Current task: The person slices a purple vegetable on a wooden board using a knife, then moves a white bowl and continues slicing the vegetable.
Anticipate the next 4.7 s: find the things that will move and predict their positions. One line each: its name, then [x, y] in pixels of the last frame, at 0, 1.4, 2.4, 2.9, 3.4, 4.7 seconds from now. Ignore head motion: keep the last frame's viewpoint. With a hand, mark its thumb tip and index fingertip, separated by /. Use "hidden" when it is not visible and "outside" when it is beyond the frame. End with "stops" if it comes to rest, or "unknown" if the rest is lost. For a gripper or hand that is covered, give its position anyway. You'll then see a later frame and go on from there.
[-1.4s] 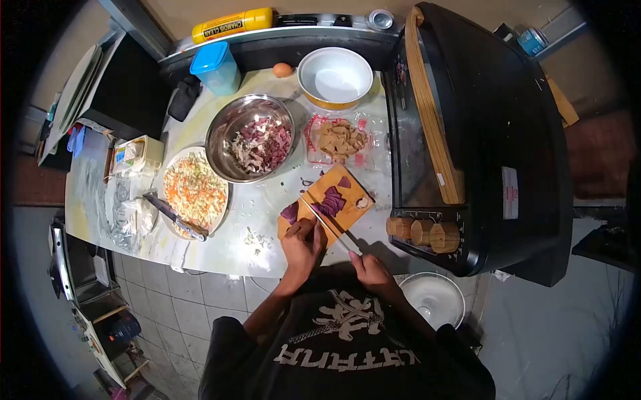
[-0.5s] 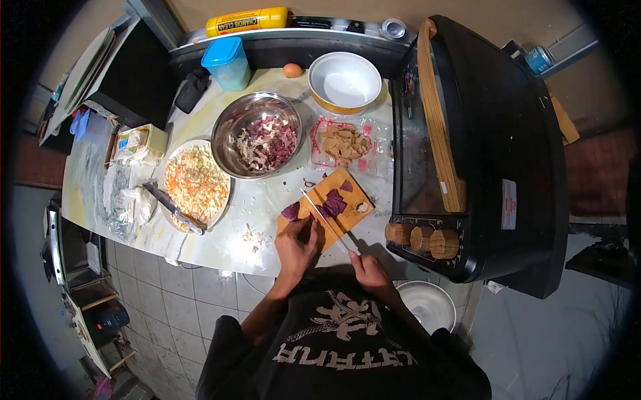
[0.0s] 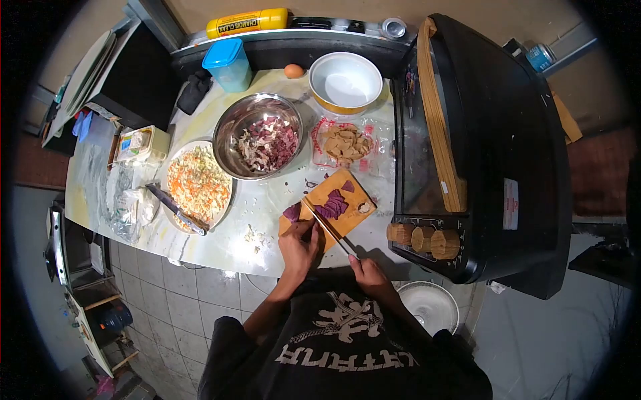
long kitchen knife: [333, 230] [330, 226] [331, 231] [328, 234] [327, 233] [319, 217]
right hand: [352, 262]/[359, 270] [351, 254]/[359, 266] [347, 259]/[355, 272] [345, 260]/[354, 271] [345, 261]/[353, 272] [341, 245]/[348, 259]

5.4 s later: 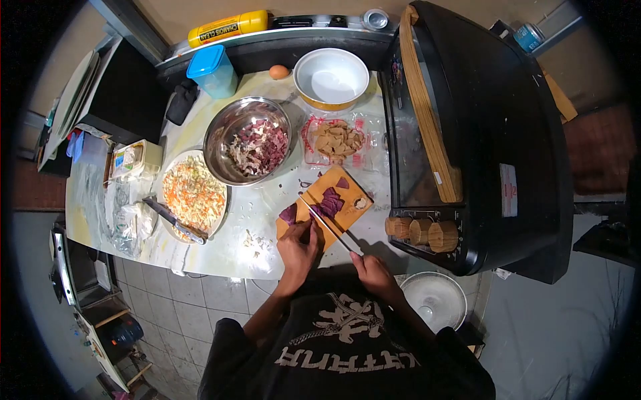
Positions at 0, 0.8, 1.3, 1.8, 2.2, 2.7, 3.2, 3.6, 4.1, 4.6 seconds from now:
small red onion piece: [311, 220] [310, 216] [310, 219] [310, 222] [304, 223] [304, 224] [300, 226] [307, 224] stops

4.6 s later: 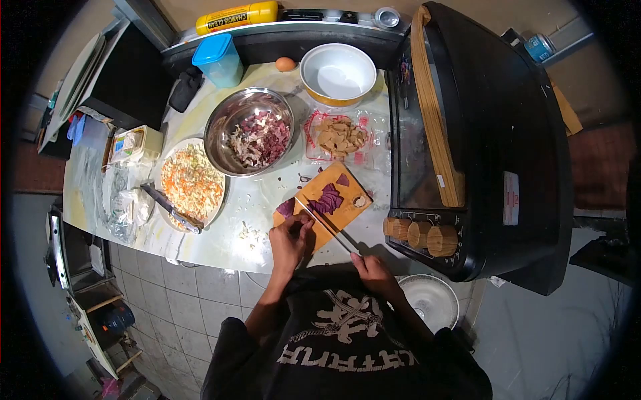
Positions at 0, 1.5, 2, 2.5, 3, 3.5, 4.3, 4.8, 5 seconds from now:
long kitchen knife: [327, 228] [329, 226] [328, 225] [329, 226] [327, 224] [343, 212] [355, 204] [345, 204] [336, 215]
small red onion piece: [309, 218] [309, 215] [308, 212] [308, 213] [308, 216] [312, 204] hidden hidden hidden
left hand: [309, 225]/[305, 221] [308, 220]/[309, 217] [305, 221]/[305, 214] [305, 222]/[305, 214] [306, 227]/[308, 217] [309, 215]/[310, 202] [327, 186]/[332, 175] [246, 184]/[245, 176] [282, 212]/[277, 197]
right hand: [353, 259]/[361, 263] [361, 265]/[356, 252] [359, 264]/[354, 251] [358, 263]/[357, 253] [356, 255]/[361, 264] [364, 249]/[368, 258] [362, 250]/[366, 255] [361, 242]/[363, 257] [354, 246]/[358, 258]

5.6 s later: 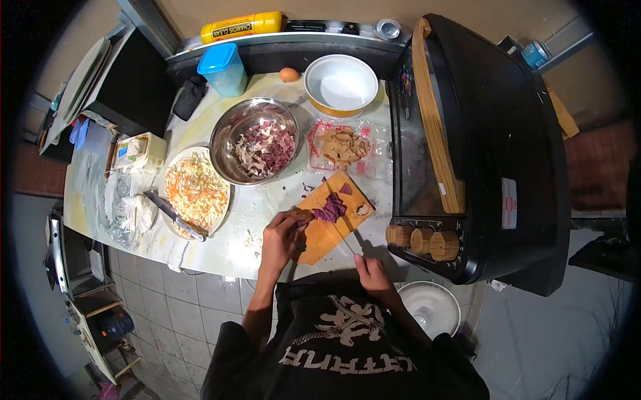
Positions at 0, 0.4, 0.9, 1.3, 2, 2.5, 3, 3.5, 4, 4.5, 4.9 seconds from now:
long kitchen knife: [335, 229] [330, 229] [329, 231] [325, 230] [321, 233] [319, 235] [320, 235] [320, 235] [319, 234] [317, 228] [317, 225]
left hand: [300, 227]/[302, 215] [307, 234]/[307, 218] [306, 233]/[306, 216] [309, 235]/[311, 223] stops
right hand: [356, 257]/[362, 268] [355, 259]/[361, 270] [360, 268]/[354, 257] [351, 267]/[351, 260] [346, 273]/[347, 260] [345, 266]/[355, 273] [350, 269]/[345, 260] [345, 266]/[353, 270] [343, 268]/[352, 269] [341, 254]/[354, 269] [339, 251]/[353, 265]

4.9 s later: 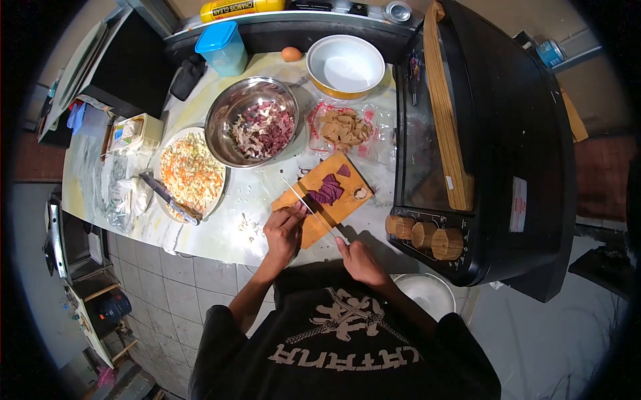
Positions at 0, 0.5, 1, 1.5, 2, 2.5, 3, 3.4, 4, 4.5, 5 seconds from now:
long kitchen knife: [314, 211] [307, 198] [311, 203] [313, 209] [314, 201] [313, 205] [320, 204] [319, 204] [314, 206] [310, 204] [307, 206]
right hand: [336, 239]/[349, 254] [325, 226]/[338, 242] [329, 232]/[343, 249] [335, 236]/[347, 251] [339, 231]/[349, 243] [340, 235]/[349, 251] [342, 236]/[352, 251] [343, 237]/[352, 251] [339, 239]/[350, 254] [335, 239]/[346, 252] [331, 238]/[340, 251]

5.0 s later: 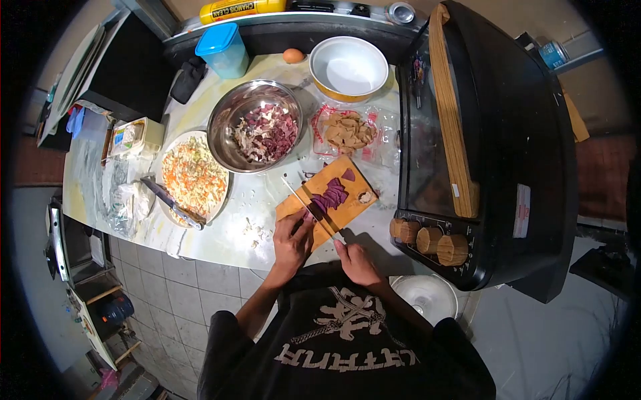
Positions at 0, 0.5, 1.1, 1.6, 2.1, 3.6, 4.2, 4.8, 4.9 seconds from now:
long kitchen knife: [311, 210] [312, 211] [309, 209] [309, 207] [309, 207] [314, 210] [317, 206] [322, 218] [321, 217]

